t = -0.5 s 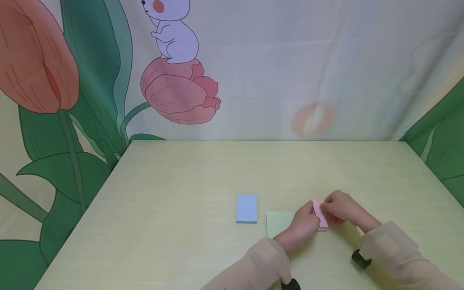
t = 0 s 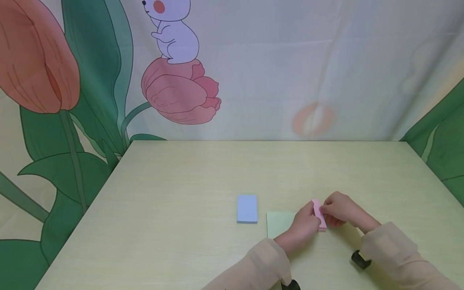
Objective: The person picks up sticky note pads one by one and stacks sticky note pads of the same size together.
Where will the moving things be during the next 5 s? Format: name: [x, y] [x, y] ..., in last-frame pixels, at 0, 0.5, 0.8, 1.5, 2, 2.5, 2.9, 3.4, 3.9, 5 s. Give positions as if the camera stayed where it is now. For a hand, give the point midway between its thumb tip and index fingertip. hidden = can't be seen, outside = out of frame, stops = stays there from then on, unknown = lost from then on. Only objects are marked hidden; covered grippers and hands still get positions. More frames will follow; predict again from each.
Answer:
left hand: [305, 204] [305, 205] [305, 206] [312, 233] [305, 218] [305, 218] [305, 221] [305, 222] [298, 201] [298, 205]
right hand: [307, 206] [306, 205] [306, 205] [301, 187] [298, 191] [297, 193] [298, 195] [301, 192] [310, 197] [307, 202]

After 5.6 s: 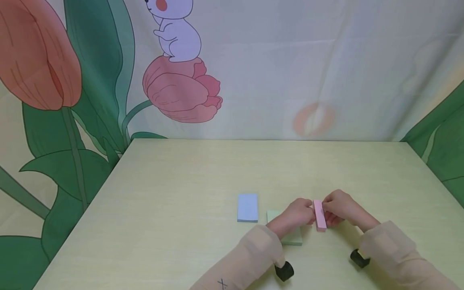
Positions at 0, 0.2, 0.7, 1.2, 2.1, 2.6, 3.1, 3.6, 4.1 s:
left hand: [300, 206] [300, 207] [303, 210] [305, 209] [295, 199] [282, 194] [270, 198] [263, 203] [260, 211]
right hand: [307, 202] [307, 202] [307, 203] [307, 203] [308, 200] [304, 194] [294, 199] [286, 206] [284, 207]

